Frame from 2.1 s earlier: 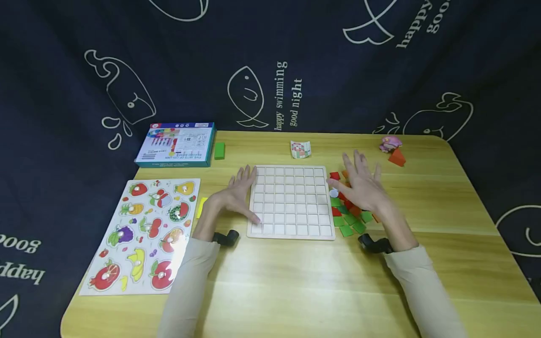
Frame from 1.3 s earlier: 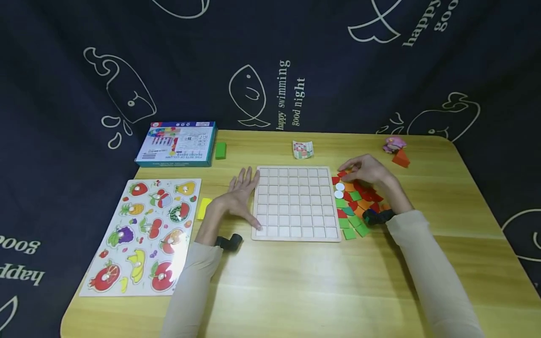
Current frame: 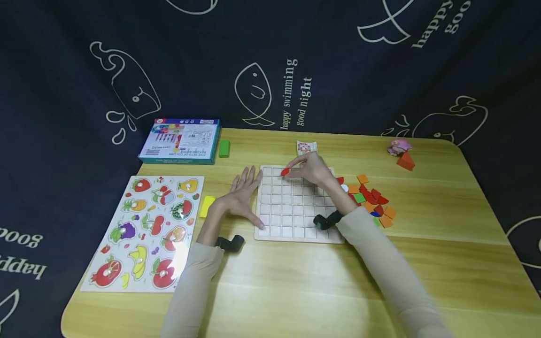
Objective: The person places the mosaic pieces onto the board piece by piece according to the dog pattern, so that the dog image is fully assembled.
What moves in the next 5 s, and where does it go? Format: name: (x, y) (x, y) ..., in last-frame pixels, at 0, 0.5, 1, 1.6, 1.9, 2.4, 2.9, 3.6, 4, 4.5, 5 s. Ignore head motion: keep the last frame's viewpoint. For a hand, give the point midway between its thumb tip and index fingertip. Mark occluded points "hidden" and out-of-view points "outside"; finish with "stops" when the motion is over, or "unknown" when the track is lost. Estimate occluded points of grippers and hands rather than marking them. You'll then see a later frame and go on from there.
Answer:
orange square tile: (363, 178) (363, 178) (363, 178) (358, 176) (342, 169) (287, 172) stops
red quarter-circle tile: (340, 180) (340, 180) (340, 180) (340, 180) (340, 180) (340, 180) (342, 179) (346, 177) (345, 173) (320, 169) (297, 172)
right hand: (293, 172) (282, 172) unknown

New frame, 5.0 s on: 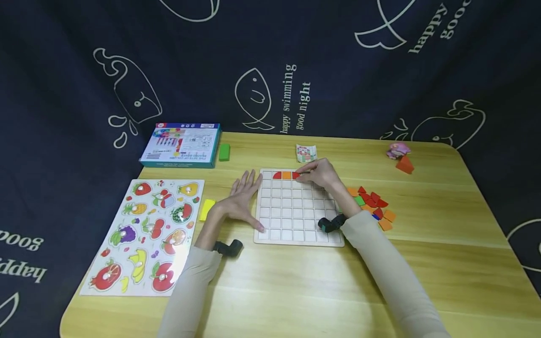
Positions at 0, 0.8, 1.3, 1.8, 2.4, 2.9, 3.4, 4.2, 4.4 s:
red quarter-circle tile: hidden (364, 194) (364, 194) (366, 193) (368, 193) (364, 190) (353, 181) (341, 175) (342, 174)

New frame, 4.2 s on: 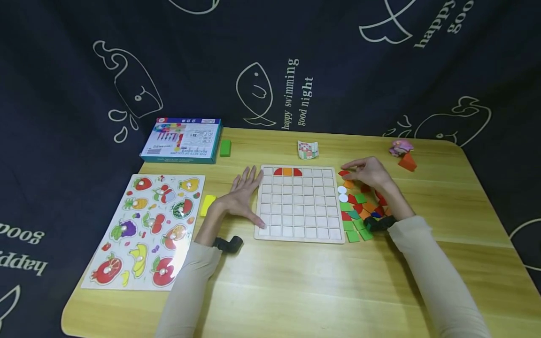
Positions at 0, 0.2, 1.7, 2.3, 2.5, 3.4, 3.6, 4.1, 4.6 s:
red quarter-circle tile: (343, 173) (344, 172) (267, 180) stops
green square tile: (360, 198) (360, 198) (360, 198) (360, 198) (360, 198) (360, 198) (357, 193) (349, 184) (271, 188)
right hand: (349, 173) (351, 173) (272, 180) (273, 180) (273, 180) (368, 198) (363, 195) (351, 188) (276, 189)

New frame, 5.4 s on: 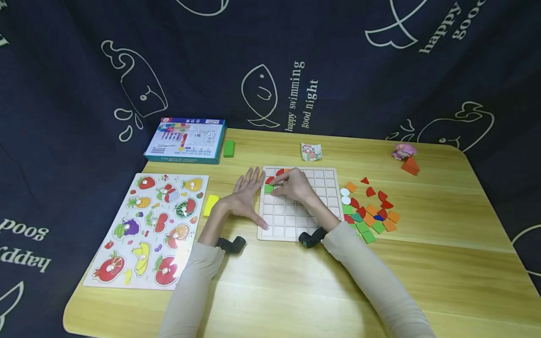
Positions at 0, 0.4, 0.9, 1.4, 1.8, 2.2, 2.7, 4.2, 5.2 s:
red quarter-circle tile: (370, 192) (370, 192) (370, 192) (362, 192) (360, 190) (358, 189) (360, 191) (268, 198) (268, 198)
right hand: (275, 190) (323, 183) (377, 185) (372, 192) (367, 192) (363, 190) (365, 192) (271, 199) (352, 195)

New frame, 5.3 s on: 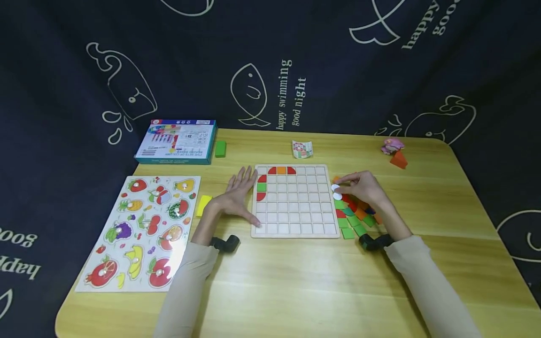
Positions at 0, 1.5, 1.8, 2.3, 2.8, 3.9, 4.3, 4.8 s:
white round eye tile: (335, 188) (349, 190) (346, 189) (342, 187) (340, 182) (272, 178) stops
right hand: (340, 188) (356, 188) (353, 190) (346, 189) (341, 184) (275, 178) (283, 176) (361, 182)

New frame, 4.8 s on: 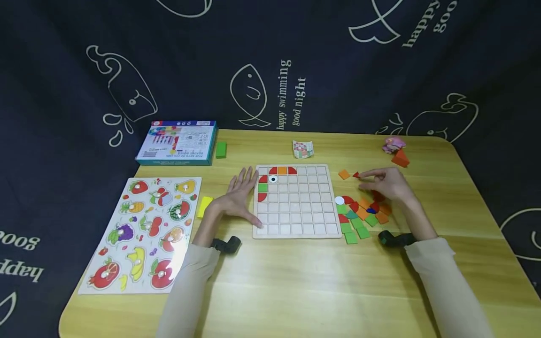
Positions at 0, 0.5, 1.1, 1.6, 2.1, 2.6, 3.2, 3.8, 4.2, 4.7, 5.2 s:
red quarter-circle tile: (348, 200) (348, 191) (349, 189) (304, 183) (273, 189) stops
red quarter-circle tile: (372, 189) (372, 189) (372, 189) (372, 189) (372, 189) (372, 189) (372, 189) (363, 187) (361, 186) (274, 195) (274, 196)
right hand: (362, 182) (355, 191) (354, 190) (311, 184) (277, 189) (282, 187) (378, 183) (371, 188) (365, 188) (279, 198) (280, 198)

